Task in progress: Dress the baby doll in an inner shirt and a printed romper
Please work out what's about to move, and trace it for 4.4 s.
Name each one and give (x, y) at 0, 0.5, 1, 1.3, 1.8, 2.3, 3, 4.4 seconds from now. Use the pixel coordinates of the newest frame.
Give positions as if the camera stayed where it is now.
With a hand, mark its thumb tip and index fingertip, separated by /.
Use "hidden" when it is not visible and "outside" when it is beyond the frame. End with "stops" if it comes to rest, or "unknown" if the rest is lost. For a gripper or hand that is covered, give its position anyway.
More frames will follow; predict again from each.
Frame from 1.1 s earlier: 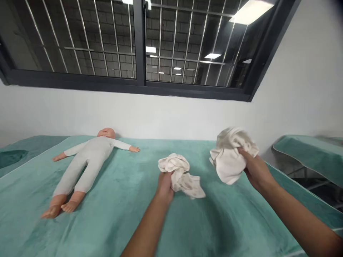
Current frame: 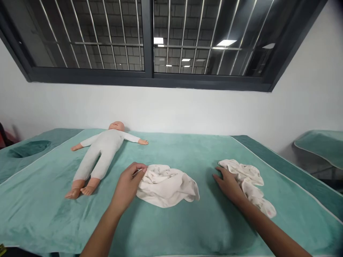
white long-sleeved baby shirt: (166, 186) (163, 198) (164, 206) (177, 215) (176, 185) (176, 202) (172, 175) (168, 167)
left hand: (146, 168)/(149, 170) (151, 167)/(152, 167) (145, 175)/(154, 172) (166, 181)/(178, 179) (124, 182)/(141, 164) (135, 177)/(141, 166) (142, 151)/(139, 153) (159, 153)/(159, 150)
right hand: (214, 174)/(214, 168) (174, 179)/(175, 179) (197, 175)/(192, 178) (181, 191)/(189, 192) (227, 172)/(210, 158) (220, 170)/(208, 166) (201, 152)/(199, 154) (173, 155)/(173, 151)

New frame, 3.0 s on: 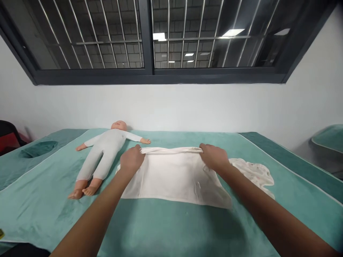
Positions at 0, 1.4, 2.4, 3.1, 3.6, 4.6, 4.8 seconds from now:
white long-sleeved baby shirt: (174, 176) (169, 170) (169, 168) (169, 165) stops
left hand: (142, 151)/(140, 154) (161, 153)/(160, 149) (161, 152)/(157, 144) (161, 152)/(157, 145) stops
right hand: (204, 152)/(202, 153) (176, 155)/(175, 151) (176, 154)/(179, 145) (175, 150)/(177, 143) stops

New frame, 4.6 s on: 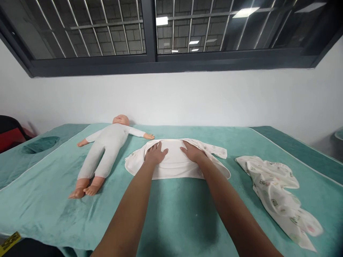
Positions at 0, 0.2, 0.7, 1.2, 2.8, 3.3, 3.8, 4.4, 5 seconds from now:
baby doll: (112, 138) (112, 138) (112, 138) (112, 138) (109, 136) (114, 135) (165, 143) (176, 150) (173, 150)
white long-sleeved baby shirt: (174, 158) (174, 159) (175, 159) (173, 159) (177, 168) (177, 168) (177, 168) (177, 168) (165, 170)
left hand: (167, 149)/(160, 142) (167, 149)/(159, 142) (166, 149)/(160, 142) (163, 159)/(162, 152) (103, 136)/(105, 139) unknown
right hand: (181, 147)/(182, 141) (181, 148)/(182, 141) (182, 147)/(183, 141) (183, 151)/(183, 147) (116, 126)/(124, 125) (115, 118)/(123, 123) (163, 120)/(170, 129) (170, 130)/(176, 137) (147, 140)/(150, 140)

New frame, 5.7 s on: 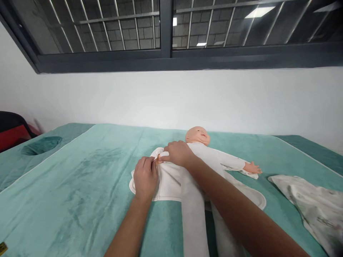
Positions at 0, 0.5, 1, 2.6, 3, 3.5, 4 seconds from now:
baby doll: (199, 167) (197, 167) (197, 166) (207, 165) (194, 160) (189, 161) (181, 159)
white long-sleeved baby shirt: (173, 180) (172, 180) (173, 181) (189, 180) (183, 177) (182, 178) (200, 183)
left hand: (154, 161)/(156, 160) (146, 160)/(146, 158) (163, 163)/(164, 162) (193, 151)/(193, 152) (192, 147)/(191, 141) (203, 150)/(201, 141) (218, 155)/(216, 151)
right hand: (159, 158)/(166, 156) (161, 152)/(169, 153) (166, 156)/(166, 155) unknown

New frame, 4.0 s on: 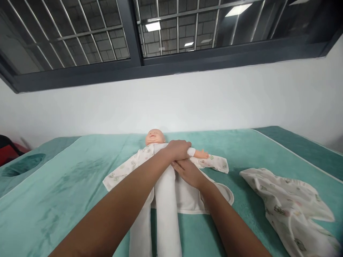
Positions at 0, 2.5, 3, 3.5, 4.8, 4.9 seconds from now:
baby doll: (158, 163) (144, 183) stops
white long-sleeved baby shirt: (174, 184) (150, 177) (83, 250) stops
printed white romper pants: (286, 203) (286, 203) (286, 203) (286, 203) (183, 213) (161, 220)
left hand: (189, 156)/(189, 151) (159, 188)/(163, 173) unknown
right hand: (173, 162)/(167, 161) (192, 173)/(190, 181) (206, 203)/(207, 209) (217, 213)/(218, 202) unknown

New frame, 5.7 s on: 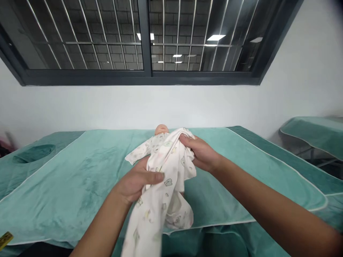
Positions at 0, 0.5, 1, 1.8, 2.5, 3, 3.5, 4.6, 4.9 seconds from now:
printed white romper pants: (163, 186) (169, 194) (166, 216) (175, 207) (169, 190) (170, 187) (166, 187) (169, 187) (168, 196)
left hand: (165, 174)/(171, 155) (166, 191)/(176, 175) (173, 188)/(177, 186) (179, 170)/(179, 172) (169, 161)/(162, 167) (176, 152)/(170, 157) (164, 155)/(164, 155) (163, 161)/(167, 159) (161, 172)/(161, 170)
right hand: (179, 136)/(171, 138) (185, 156)/(171, 157) (180, 198)/(169, 191) (185, 178)/(180, 174) (188, 167)/(183, 164) (175, 166)/(173, 163) (169, 163)/(171, 167) (169, 169)/(163, 169) (165, 185)/(167, 182)

